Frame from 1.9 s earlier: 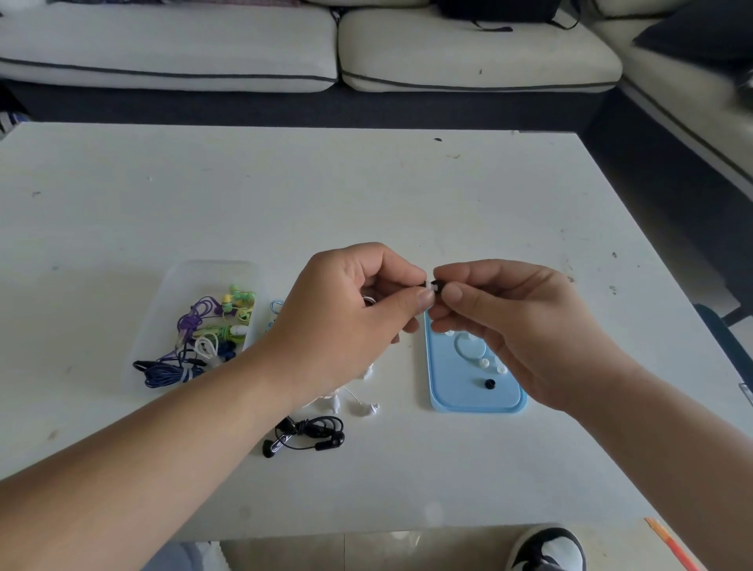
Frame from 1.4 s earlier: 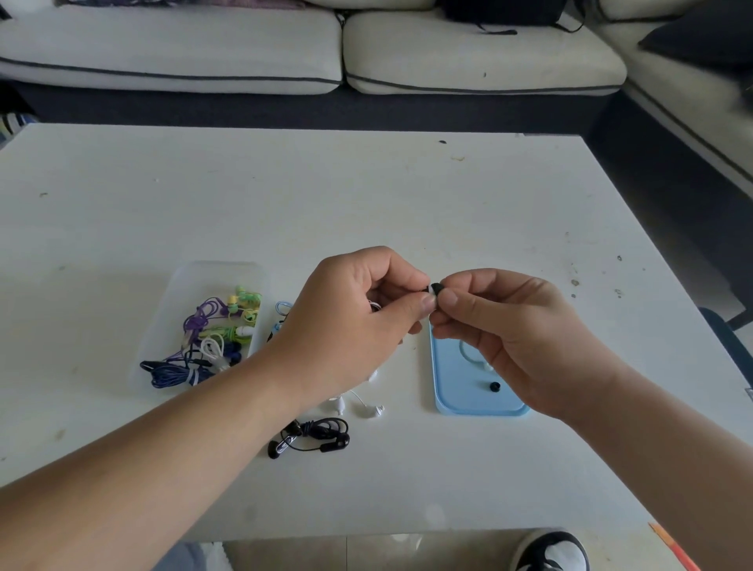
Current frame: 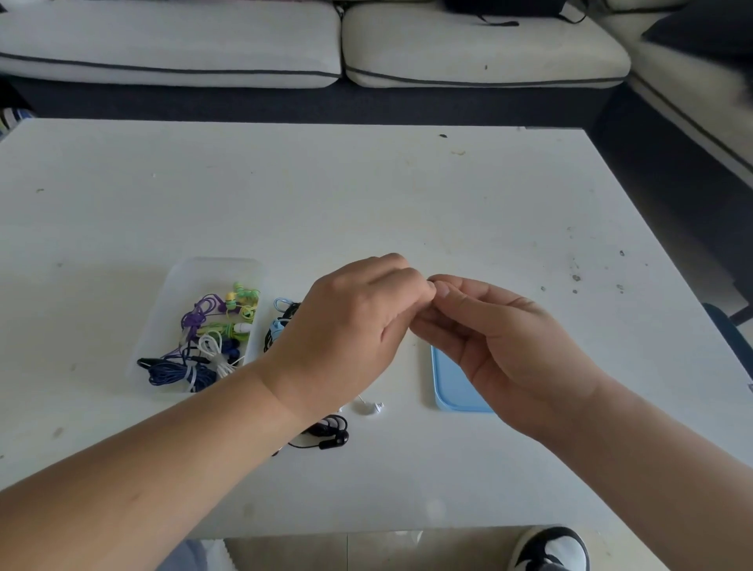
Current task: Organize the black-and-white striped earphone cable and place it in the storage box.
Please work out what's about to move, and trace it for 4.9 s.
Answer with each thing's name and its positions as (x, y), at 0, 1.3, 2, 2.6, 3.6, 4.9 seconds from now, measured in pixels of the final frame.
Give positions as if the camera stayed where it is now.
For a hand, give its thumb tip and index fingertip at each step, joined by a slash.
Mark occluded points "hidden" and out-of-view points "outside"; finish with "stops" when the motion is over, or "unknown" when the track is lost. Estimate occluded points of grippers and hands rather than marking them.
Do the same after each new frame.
black-and-white striped earphones: hidden (389, 344) (400, 360) (446, 394) (423, 363) (412, 334)
black ear tip: (495, 384) (495, 384) (495, 384) (495, 384) (453, 319) (433, 281)
left hand: (412, 285)/(414, 295) (411, 286)/(430, 270) (421, 288)/(426, 286) (475, 347)/(479, 342) (433, 313)/(442, 313) (419, 288)/(436, 285)
right hand: (439, 293)/(415, 298) (451, 301)/(429, 303) (456, 331)/(438, 331) (518, 345)/(516, 353) (460, 334)/(458, 328) (437, 296)/(434, 297)

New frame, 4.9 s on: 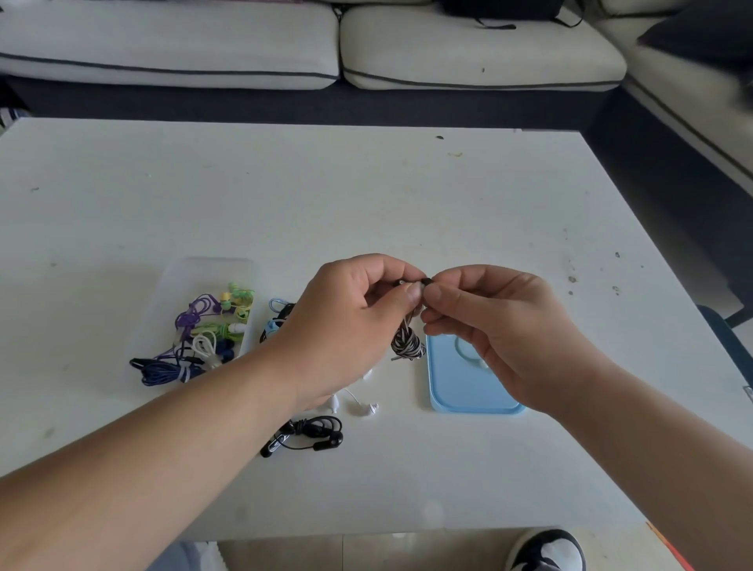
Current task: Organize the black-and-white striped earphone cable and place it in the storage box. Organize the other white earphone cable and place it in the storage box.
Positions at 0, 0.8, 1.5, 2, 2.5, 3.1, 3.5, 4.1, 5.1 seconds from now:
black-and-white striped earphones: (406, 334) (406, 328) (405, 329) (225, 321) (202, 296) stops
white earphones: hidden hidden hidden (280, 383) (280, 383) (280, 383) (280, 383) (313, 386) (295, 306)
left hand: (413, 288)/(431, 285) (419, 289)/(428, 277) (414, 284)/(423, 253) (239, 253)/(248, 252) (175, 276)/(190, 277) (185, 300)/(183, 303) (324, 345)/(323, 359) (286, 380)/(292, 379) (290, 235)/(286, 275)
right hand: (432, 296)/(429, 298) (442, 278)/(429, 290) (429, 281)/(424, 293) (264, 290)/(261, 302) (266, 296)/(263, 306) (316, 316)/(317, 326) (354, 365)/(357, 359) (324, 396)/(333, 393) (327, 345)/(347, 316)

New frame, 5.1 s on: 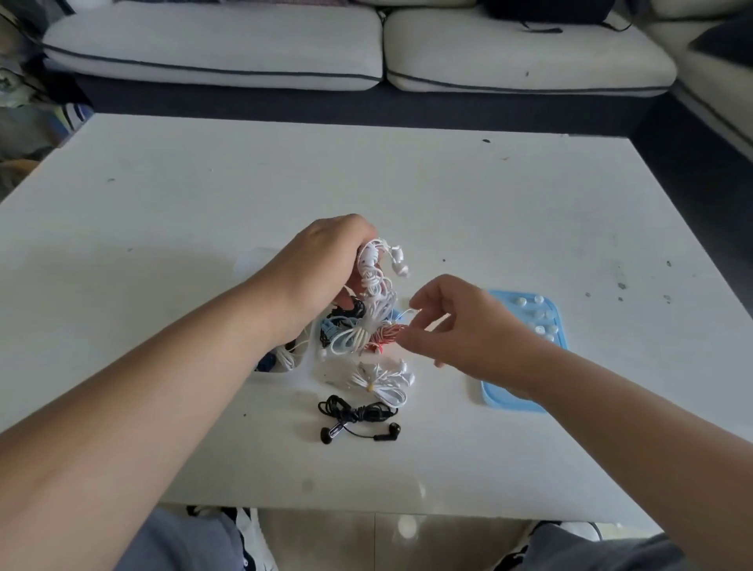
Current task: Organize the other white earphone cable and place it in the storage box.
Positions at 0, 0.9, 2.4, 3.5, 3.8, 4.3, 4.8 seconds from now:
white earphones: (371, 297) (411, 284) (398, 278) (432, 326) (433, 323) (444, 328) (450, 322)
left hand: (371, 230)/(361, 268) (415, 253)/(407, 264) (417, 269)/(426, 250) (468, 294)/(474, 293) (467, 277)/(467, 292) (468, 280)/(467, 288) (467, 276)/(472, 283)
right hand: (394, 336)/(412, 310) (415, 328)/(415, 334) (400, 327)/(409, 277) (481, 295)/(461, 291) (478, 298)/(457, 291) (482, 294)/(460, 289) (489, 294)/(466, 296)

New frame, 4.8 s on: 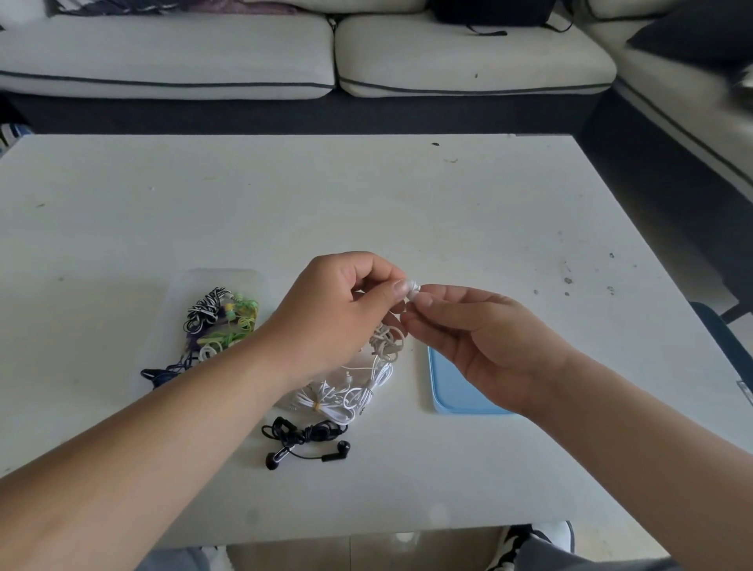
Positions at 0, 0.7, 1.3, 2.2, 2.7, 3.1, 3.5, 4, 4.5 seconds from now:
white earphones: (387, 334) (426, 344) (449, 357) (380, 336) (358, 291) (372, 274) stops
white ear tip: hidden hidden hidden (452, 295) (403, 240) (406, 245) (403, 246) stops
left hand: (400, 286)/(406, 293) (452, 296)/(454, 299) (480, 315)/(490, 314) (418, 284)/(421, 271) (384, 245)/(387, 240) (389, 247)/(394, 241) (388, 248)/(394, 242) (385, 248)/(390, 242) (386, 252)/(391, 247)
right hand: (422, 303)/(405, 306) (479, 312)/(467, 315) (516, 365)/(521, 373) (457, 303)/(460, 299) (410, 250)/(403, 248) (412, 259)/(405, 257) stops

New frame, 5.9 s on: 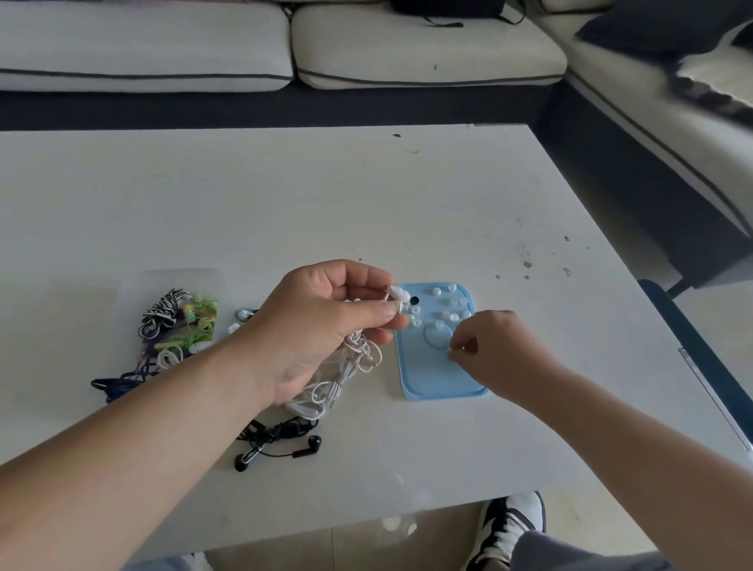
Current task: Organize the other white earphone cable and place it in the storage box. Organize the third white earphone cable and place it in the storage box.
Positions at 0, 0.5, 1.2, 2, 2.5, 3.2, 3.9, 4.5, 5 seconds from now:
white earphones: (362, 341) (355, 327) (347, 320) (329, 311) (167, 320) (207, 378) (181, 362) stops
white earphones with tied cable: (328, 386) (328, 386) (328, 386) (328, 386) (328, 386) (328, 386) (353, 364) (319, 301) (304, 288)
white ear tip: (404, 295) (390, 269) (388, 260) (364, 250) (187, 264) hidden hidden hidden hidden
white ear tip: hidden (404, 276) (391, 274) (366, 263) (190, 276) hidden hidden hidden hidden
left hand: (394, 313)/(392, 289) (383, 290)/(378, 263) (378, 280)/(370, 254) (351, 267)/(340, 243) (181, 273)/(175, 256) (199, 316)/(199, 322) (355, 379)/(344, 350) (344, 300)/(321, 306) (304, 286)/(339, 270)
right hand: (458, 350)/(452, 353) (418, 284)/(409, 290) (406, 280)/(394, 286) (380, 265)/(372, 272) (237, 296)/(239, 311) (262, 318)/(260, 331) (380, 373)/(371, 388) (375, 339)/(360, 303) (339, 327)/(334, 326)

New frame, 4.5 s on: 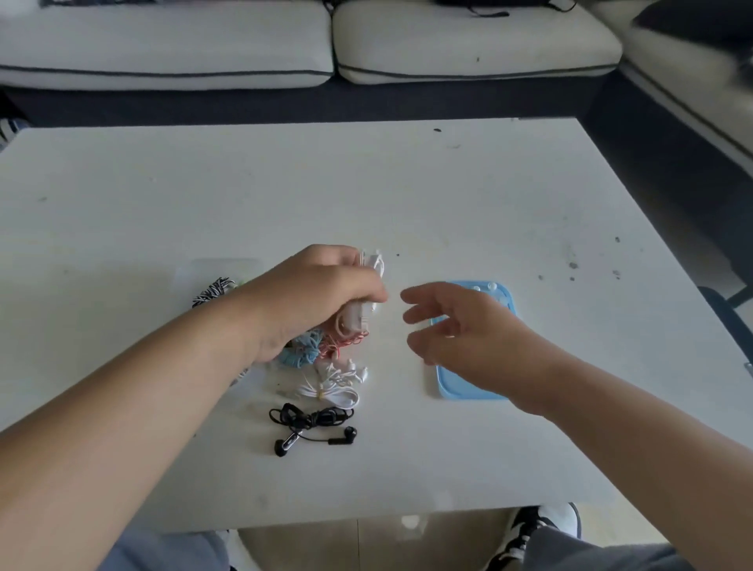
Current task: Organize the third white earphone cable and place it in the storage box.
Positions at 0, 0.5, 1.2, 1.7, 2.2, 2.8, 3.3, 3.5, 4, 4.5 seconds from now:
white earphones with tied cable: (362, 294) (349, 282) (318, 253) (380, 292) (370, 285) (373, 279) (407, 288) (428, 292) (417, 300) (399, 290)
left hand: (389, 294)/(367, 299) (354, 279)/(390, 264) (352, 214)/(362, 217) (400, 289)/(430, 265) (418, 292)/(416, 282) (410, 273)/(422, 269) (460, 285)/(467, 279) (480, 290)/(486, 287) (469, 302)/(478, 300) (452, 288)/(458, 283)
right hand: (416, 335)/(401, 298) (382, 321)/(376, 320) (427, 278)/(415, 266) (421, 296)/(405, 284) (429, 295)/(406, 280) (425, 299)/(427, 290) (466, 315)/(479, 297) (485, 318)/(499, 302) (527, 345)/(520, 352) (486, 314)/(485, 316)

